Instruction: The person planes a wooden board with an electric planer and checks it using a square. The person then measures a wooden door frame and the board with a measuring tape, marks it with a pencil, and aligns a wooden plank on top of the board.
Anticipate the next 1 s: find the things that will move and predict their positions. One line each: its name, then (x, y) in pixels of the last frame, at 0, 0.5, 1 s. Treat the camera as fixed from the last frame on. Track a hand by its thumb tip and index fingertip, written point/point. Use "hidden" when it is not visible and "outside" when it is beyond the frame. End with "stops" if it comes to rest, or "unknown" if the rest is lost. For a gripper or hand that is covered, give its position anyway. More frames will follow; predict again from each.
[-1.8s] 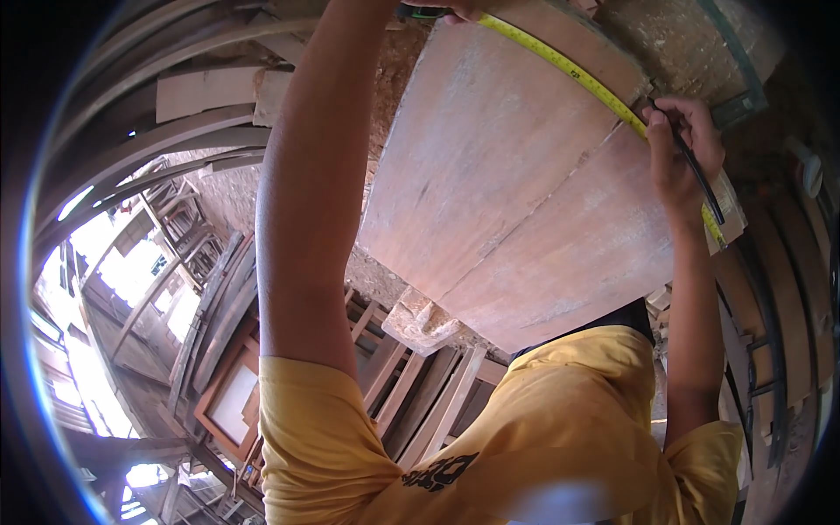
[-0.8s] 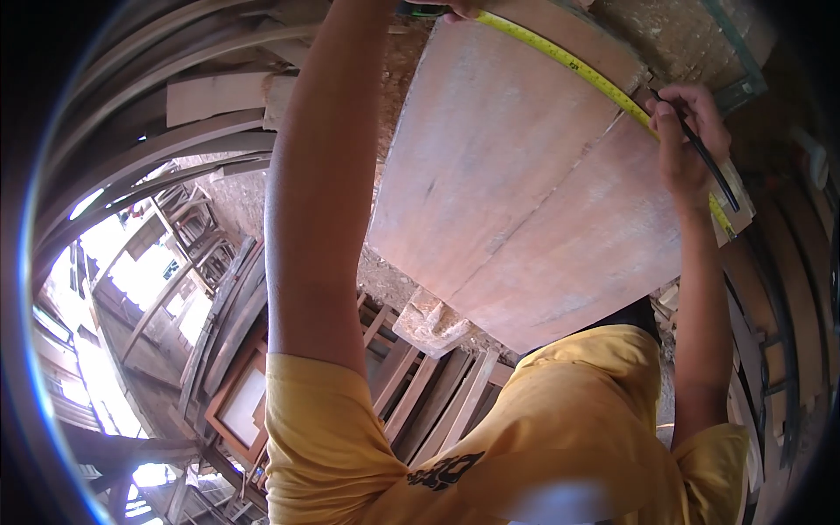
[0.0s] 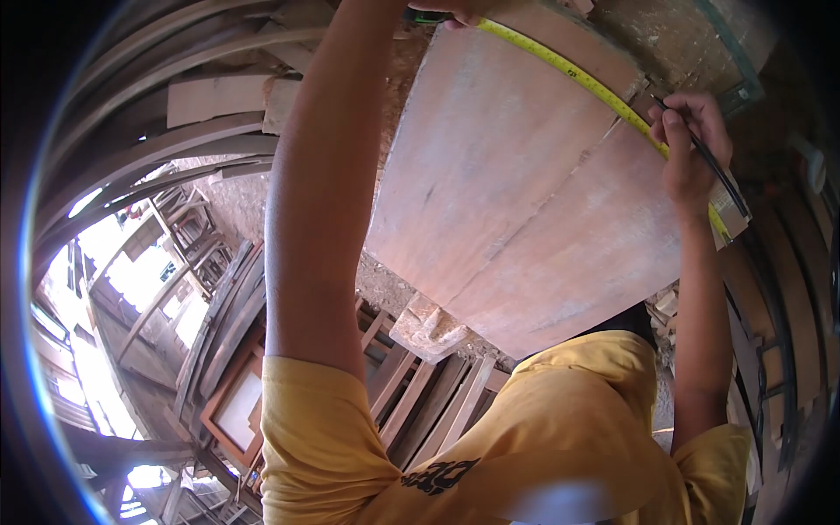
green and black tape measure with yellow blade: (428, 16) (421, 16) (411, 18)
black pencil: (705, 155) (718, 144) (730, 174)
right hand: (668, 112)/(667, 102) (692, 111)/(685, 101) (706, 142)/(705, 133)

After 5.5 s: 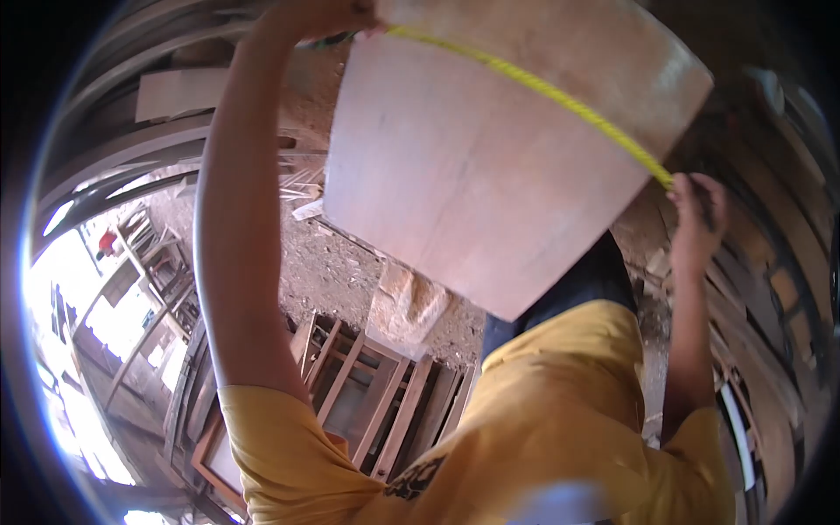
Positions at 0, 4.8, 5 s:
green and black tape measure with yellow blade: (331, 38) hidden (351, 260)
black pencil: (702, 203) hidden (538, 240)

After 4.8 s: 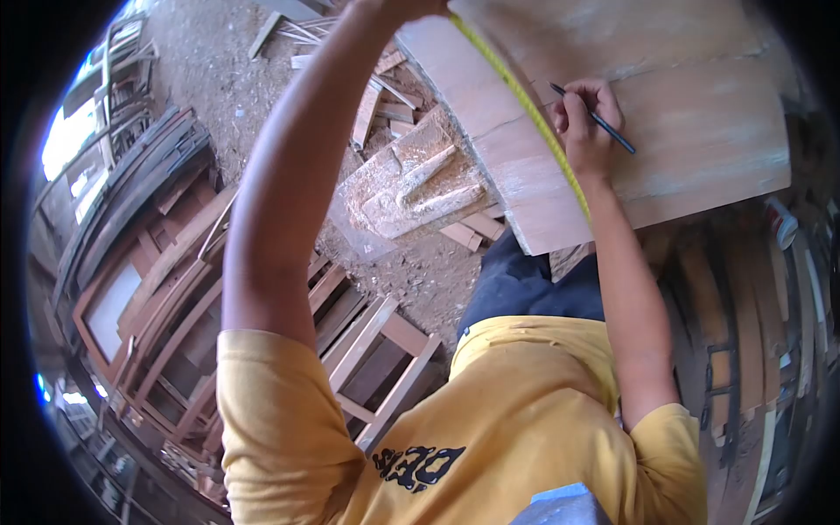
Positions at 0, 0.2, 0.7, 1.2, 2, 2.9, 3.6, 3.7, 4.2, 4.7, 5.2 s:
green and black tape measure with yellow blade: hidden (410, 85) (595, 297) (733, 178) hidden hidden hidden hidden hidden hidden hidden

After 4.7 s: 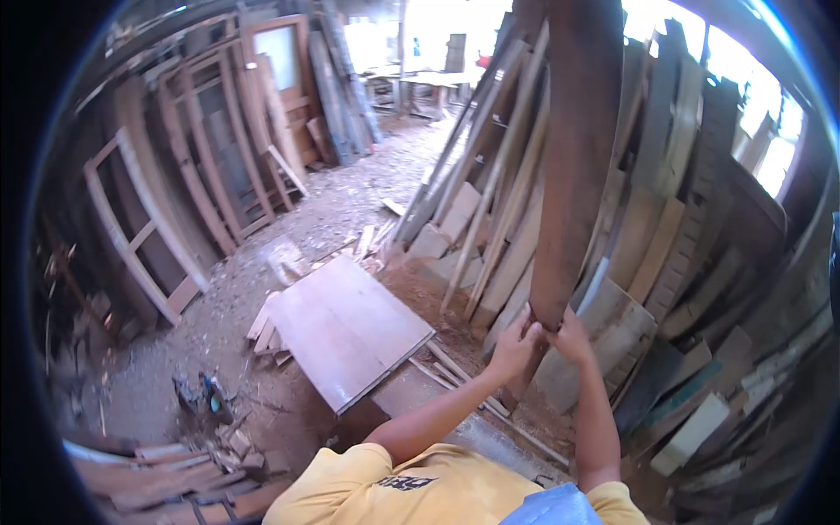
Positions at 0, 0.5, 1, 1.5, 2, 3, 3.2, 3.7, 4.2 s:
long brown wooden plank: (577, 171) (514, 198) (533, 256) (529, 264) (531, 269) (534, 312) (529, 307) (533, 297) (510, 284)
left hand: (534, 325)/(527, 303) (514, 348)/(503, 329) (514, 342)/(511, 343) (501, 344)/(496, 345) (495, 355)/(493, 355) (317, 364)/(296, 364) (319, 366)/(297, 364) (327, 376)/(302, 371) (326, 359)/(297, 350)
right hand: (540, 328)/(552, 299) (524, 331)/(522, 331) (534, 335)/(531, 336) (530, 353)/(525, 347) (510, 365)/(514, 359) (538, 328)/(547, 326) (539, 323)/(548, 323) (539, 324)/(549, 319) (515, 310)/(526, 306)

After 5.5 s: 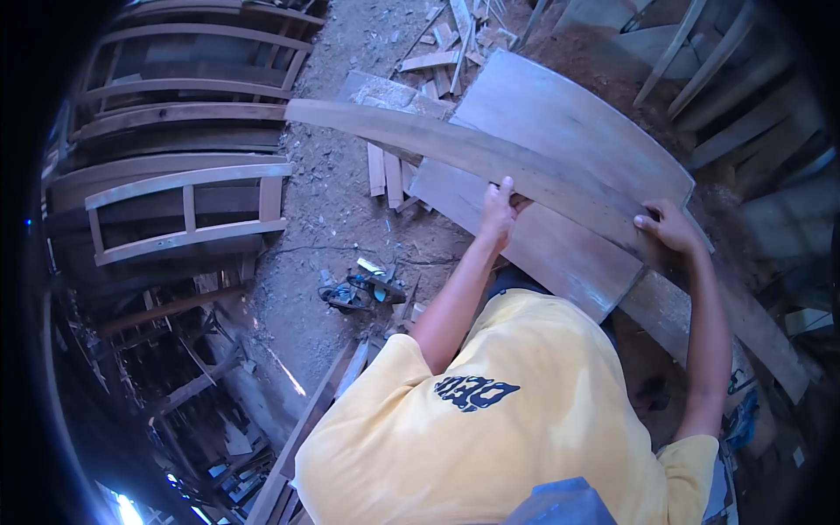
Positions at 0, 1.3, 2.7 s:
long brown wooden plank: (584, 197) (583, 183) (717, 295)
left hand: (507, 175)/(515, 174) (475, 118)/(468, 113) (672, 278)/(685, 261)
right hand: (638, 221)/(645, 221) (650, 259)/(673, 237) (709, 394)/(714, 404)

